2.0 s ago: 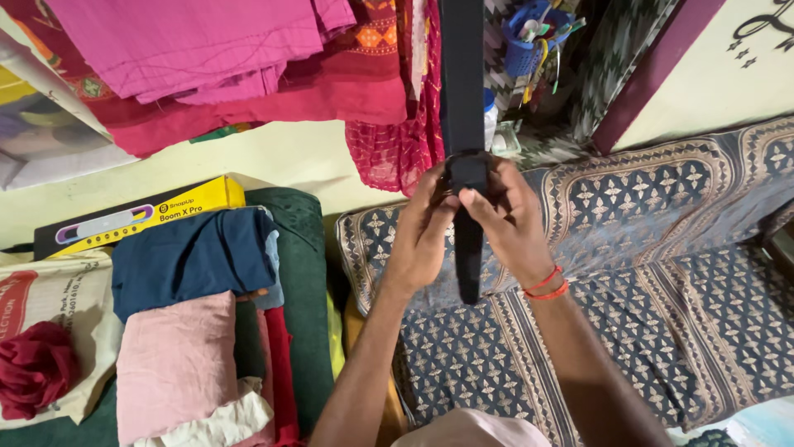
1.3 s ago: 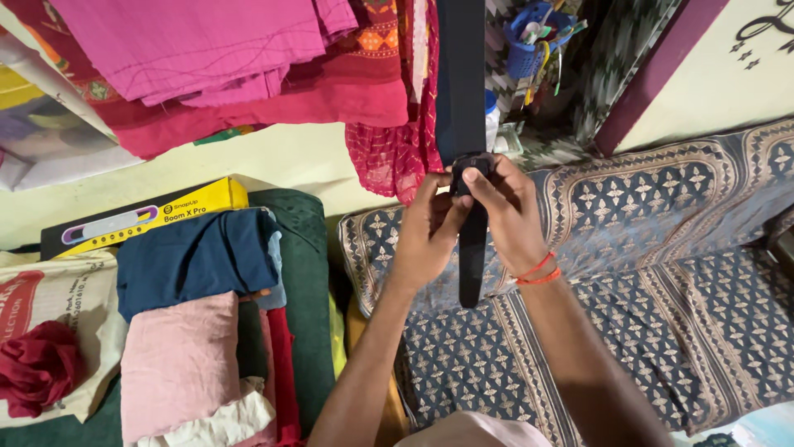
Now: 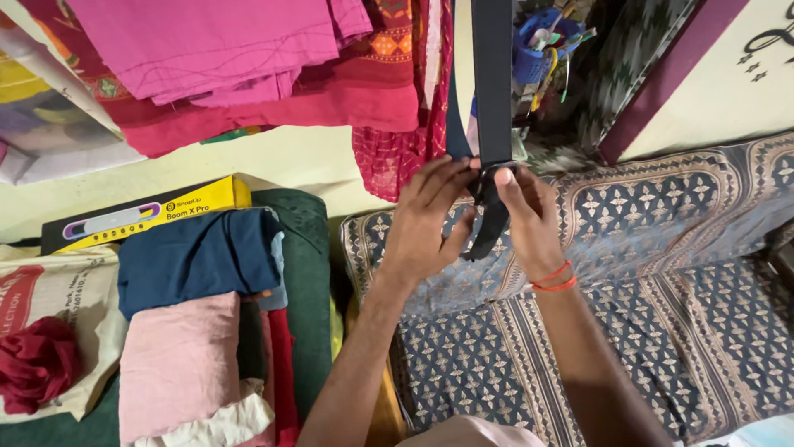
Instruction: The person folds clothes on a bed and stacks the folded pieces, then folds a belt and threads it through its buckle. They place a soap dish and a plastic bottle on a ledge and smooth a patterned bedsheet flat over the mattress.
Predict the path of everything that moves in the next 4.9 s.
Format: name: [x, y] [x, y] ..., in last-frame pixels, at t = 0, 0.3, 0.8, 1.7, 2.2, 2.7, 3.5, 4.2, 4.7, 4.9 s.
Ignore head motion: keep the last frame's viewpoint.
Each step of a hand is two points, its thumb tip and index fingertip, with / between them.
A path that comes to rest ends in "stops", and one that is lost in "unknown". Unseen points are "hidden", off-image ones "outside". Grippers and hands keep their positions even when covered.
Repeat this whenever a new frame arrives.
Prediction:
black belt: [495, 174] [506, 176] [498, 177] [495, 167] [529, 153] [543, 101] [517, 63] [532, 47] [500, 53] [517, 35]
left hand: [466, 209]/[468, 174] [485, 212]/[478, 193] [477, 207]/[471, 207] [473, 195]/[471, 204] [488, 224]/[483, 190] [483, 186]/[471, 189] [495, 186]/[485, 189] [511, 208]/[489, 192] [488, 194]/[481, 187] [495, 188]/[466, 161]
right hand: [502, 171]/[479, 166] [512, 173]/[502, 185] [506, 188]/[491, 186] [504, 244]/[486, 203] [506, 206]/[507, 198] [517, 162]/[508, 154] [525, 105]/[527, 131] [521, 96]/[505, 105] [490, 114]/[474, 118] [493, 85]/[479, 110]

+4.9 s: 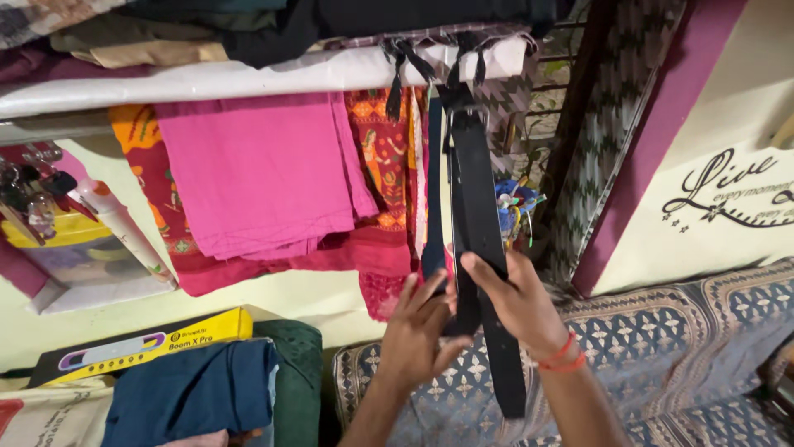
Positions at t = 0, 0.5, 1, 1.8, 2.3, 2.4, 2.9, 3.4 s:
black belt: [478, 223] [464, 231] [483, 212] [460, 224] [448, 180] [446, 186] [448, 224] [498, 223]
left hand: [473, 334]/[448, 310] [462, 314]/[479, 328] [452, 330]/[440, 305] [467, 337]/[462, 323] [457, 234]/[457, 231] [455, 229]/[456, 225] [443, 275]/[455, 274] [467, 319]/[468, 339]
right hand: [464, 258]/[455, 272] [451, 206]/[451, 223] [471, 206]/[458, 223] [516, 196]/[444, 207] [462, 311]/[459, 282] [458, 297]/[455, 267] [472, 315]/[449, 347] [578, 264]/[509, 278]

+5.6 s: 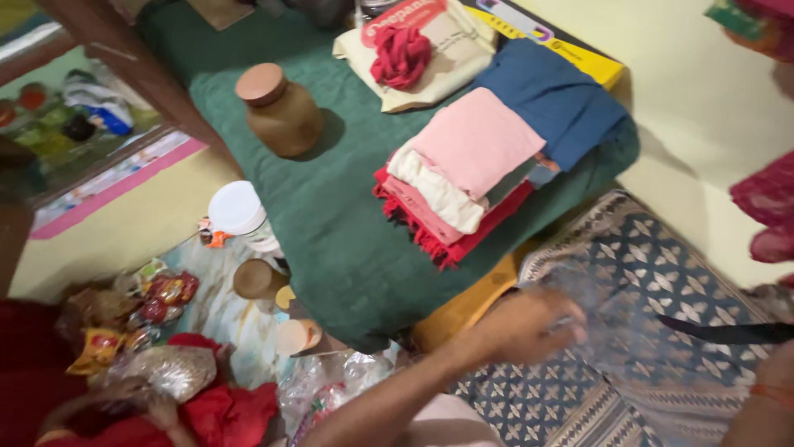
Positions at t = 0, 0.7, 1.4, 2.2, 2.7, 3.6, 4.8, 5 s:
left hand: [572, 334]/[572, 320] [405, 253]/[377, 215] [400, 259]/[379, 220] [417, 292]/[401, 247] outside/[574, 404] [759, 383]/[748, 310] [770, 394]/[735, 309] [758, 390]/[730, 308]

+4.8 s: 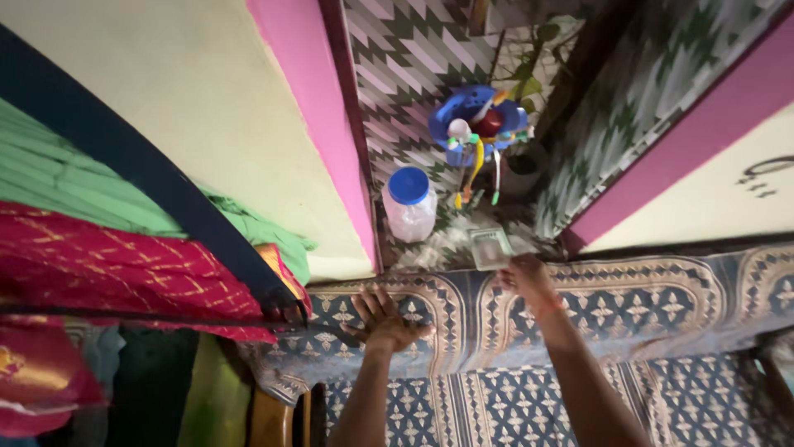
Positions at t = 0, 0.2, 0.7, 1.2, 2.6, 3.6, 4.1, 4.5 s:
pale green soap dish with soap: [489, 247] [523, 271] [517, 273] [525, 274] stops
clear plastic bottle with blue lid: [409, 205] [409, 205] [409, 205] [409, 205] [444, 410] [511, 395] [452, 285] [465, 277]
left hand: [434, 328]/[375, 286] [432, 328]/[375, 286] [434, 329]/[376, 284] [436, 331]/[374, 284] [400, 383]/[432, 371] [461, 333]/[448, 303] [430, 313]/[420, 269] [430, 308]/[417, 265]
right hand: [505, 253]/[504, 256] [542, 282]/[539, 282] [509, 262]/[522, 250] [401, 227]/[442, 184] outside/[485, 384] [495, 438]/[523, 387] [443, 315]/[472, 284] [447, 304]/[467, 286]

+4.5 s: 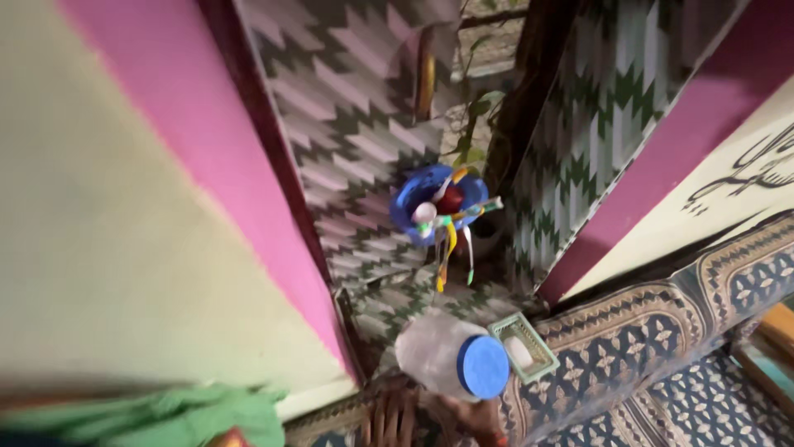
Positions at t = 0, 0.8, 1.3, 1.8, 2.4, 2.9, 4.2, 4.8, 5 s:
clear plastic bottle with blue lid: [452, 356] [447, 338] [428, 351] [421, 365] [434, 358] [435, 358] [362, 306] [357, 293] [357, 293]
dark flat knife: hidden hidden hidden [346, 330] [346, 330] [353, 336] [372, 400] [385, 388] [406, 370]
left hand: [427, 407]/[400, 360] [421, 391]/[382, 366] [402, 384]/[388, 365] [410, 391]/[377, 353] [393, 360]/[373, 335] [387, 380]/[366, 352] outside/[362, 415] [396, 430]/[374, 392] [405, 399]/[388, 367]
right hand: [441, 394]/[455, 365] [454, 380]/[449, 356] [428, 383]/[443, 340] [433, 388]/[445, 338] [437, 392]/[454, 346] [439, 399]/[453, 359] [362, 342]/[383, 284] [398, 325]/[399, 303] [424, 348]/[419, 340]

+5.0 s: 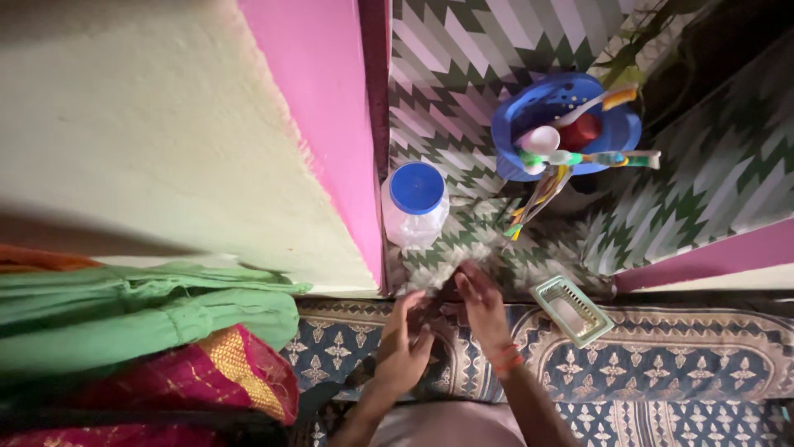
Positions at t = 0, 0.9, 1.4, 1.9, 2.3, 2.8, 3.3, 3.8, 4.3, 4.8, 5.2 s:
pale green soap dish with soap: [571, 310] [568, 303] [475, 223] [478, 218] [473, 216] stops
dark flat knife: [438, 299] [442, 288] [450, 293] [448, 293] [449, 294] [446, 291] [461, 286] [448, 283] [445, 276] [446, 276] [443, 265]
left hand: [428, 327]/[422, 292] [424, 325]/[423, 294] [425, 327]/[422, 296] [429, 327]/[421, 293] [429, 317]/[419, 292] [425, 313]/[418, 289] [429, 310]/[424, 277] [435, 303]/[416, 268] [434, 298]/[420, 263] [428, 315]/[417, 284] [431, 312]/[411, 274]
right hand: [463, 282]/[460, 272] [555, 330]/[584, 280] [486, 254]/[490, 211] [487, 245]/[501, 204] [479, 237]/[498, 199] [496, 248]/[509, 234] [500, 283]/[497, 274] [488, 281]/[489, 272] [479, 279]/[481, 267] [479, 278]/[483, 266] [481, 268]/[483, 254]

